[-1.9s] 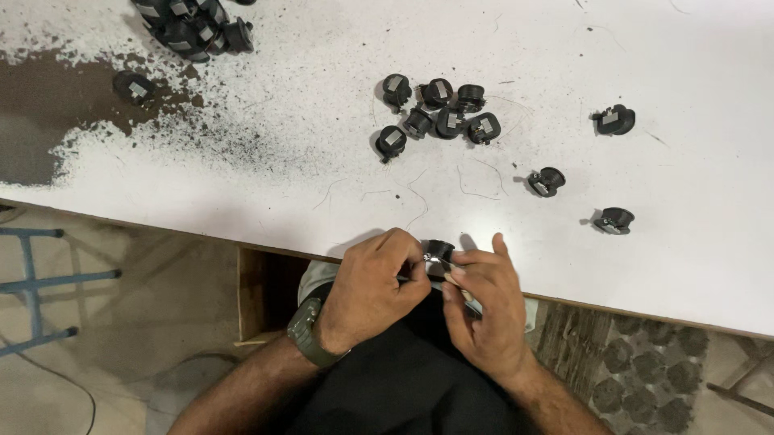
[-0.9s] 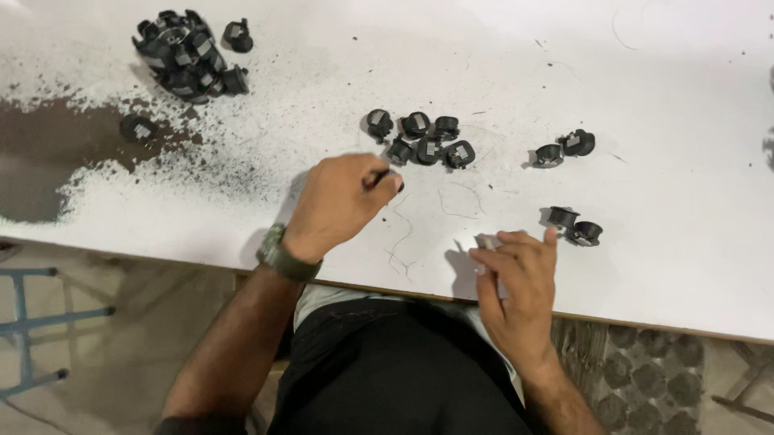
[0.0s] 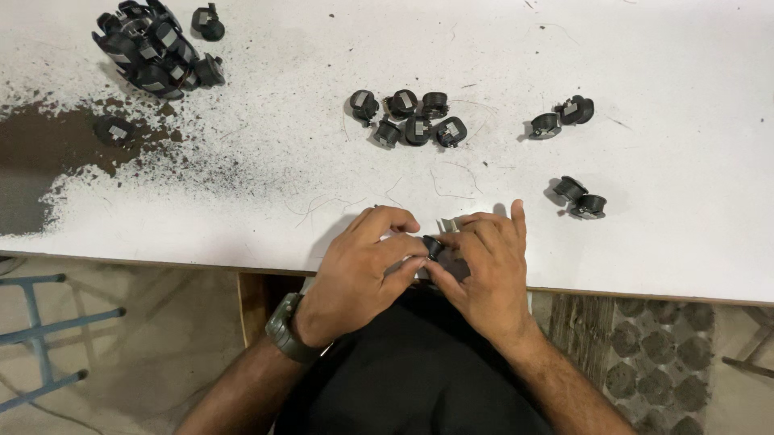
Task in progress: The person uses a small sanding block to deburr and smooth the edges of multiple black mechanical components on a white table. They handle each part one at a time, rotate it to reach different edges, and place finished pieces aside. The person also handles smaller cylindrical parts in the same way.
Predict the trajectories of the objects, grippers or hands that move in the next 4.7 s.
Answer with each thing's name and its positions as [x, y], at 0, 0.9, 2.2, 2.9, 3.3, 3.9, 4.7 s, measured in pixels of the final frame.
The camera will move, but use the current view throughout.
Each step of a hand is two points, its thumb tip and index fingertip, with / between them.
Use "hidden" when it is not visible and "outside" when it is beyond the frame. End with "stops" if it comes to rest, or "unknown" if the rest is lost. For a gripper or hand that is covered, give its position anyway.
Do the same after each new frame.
small cream-handled deburring tool: [449, 230] [449, 231] [451, 291] [445, 294] [444, 288] [442, 233] [438, 241]
black cylindrical spool part: [432, 248] [428, 247] [426, 249] [421, 250] [420, 250] [418, 249] [414, 257]
left hand: [417, 266]/[417, 252] [419, 270]/[414, 256] [413, 269]/[416, 265] [409, 264]/[408, 260] [405, 263]/[408, 254] [397, 262]/[395, 246] [398, 258]/[397, 249]
right hand: [424, 266]/[442, 241] [427, 266]/[444, 242] [432, 279]/[436, 270] [430, 283]/[433, 278] [432, 277]/[429, 271] [424, 269]/[432, 244] [420, 278]/[429, 253]

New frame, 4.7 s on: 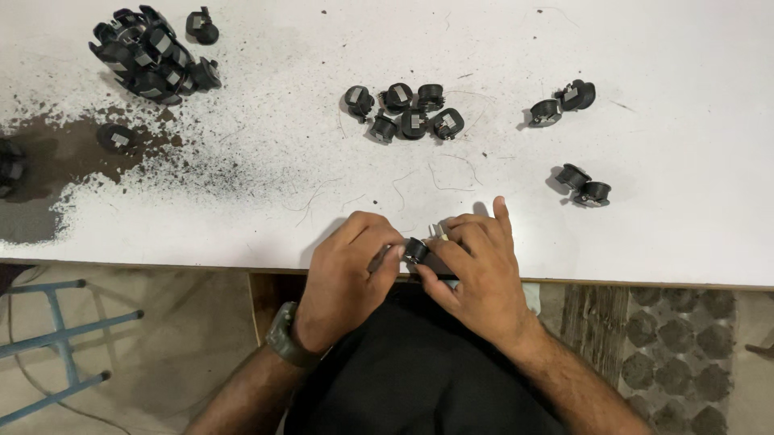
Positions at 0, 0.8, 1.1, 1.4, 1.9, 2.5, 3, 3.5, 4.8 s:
small cream-handled deburring tool: [440, 234] [451, 287] [454, 289] [505, 245] [544, 194] [460, 222] [472, 285] [462, 293] [467, 275]
black cylindrical spool part: [415, 251] [424, 254] [426, 253] [484, 214] [568, 189] stops
black cylindrical spool part: [447, 123] [447, 123] [447, 123] [447, 123] [468, 157] [445, 244] [439, 246] stops
left hand: [399, 253]/[397, 244] [412, 268]/[403, 262] [415, 269]/[406, 264] [449, 226]/[432, 217] [471, 175]/[462, 145] [430, 265]/[437, 246] [427, 264]/[425, 255] [424, 271]/[424, 265] [404, 261]/[398, 252]
right hand: [423, 272]/[431, 247] [435, 280]/[435, 268] [437, 277]/[436, 269] [491, 234]/[493, 221] [536, 215]/[529, 206] [444, 265]/[452, 234] [454, 279]/[465, 269] [444, 280]/[449, 273] [457, 276]/[452, 270]

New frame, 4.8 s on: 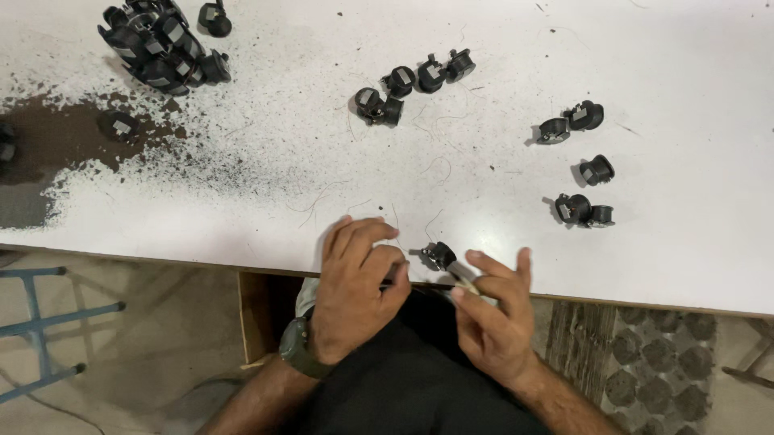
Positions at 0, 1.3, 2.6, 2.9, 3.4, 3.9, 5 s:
small cream-handled deburring tool: [467, 286] [458, 242] [447, 292] [454, 305] [482, 290] [523, 246] [527, 240]
black cylindrical spool part: [438, 255] [437, 265] [436, 267] [436, 267] [434, 260] [438, 280] [306, 228]
left hand: [405, 269]/[400, 259] [395, 288]/[392, 277] [417, 282]/[410, 276] [417, 282]/[412, 276] [420, 277]/[418, 245] [434, 302]/[436, 266] [309, 242]/[291, 219]
right hand: [456, 287]/[452, 281] [434, 281]/[448, 258] [445, 303]/[450, 293] [440, 300]/[446, 291] [477, 291]/[487, 284] [523, 260]/[528, 256] [530, 254]/[535, 248]

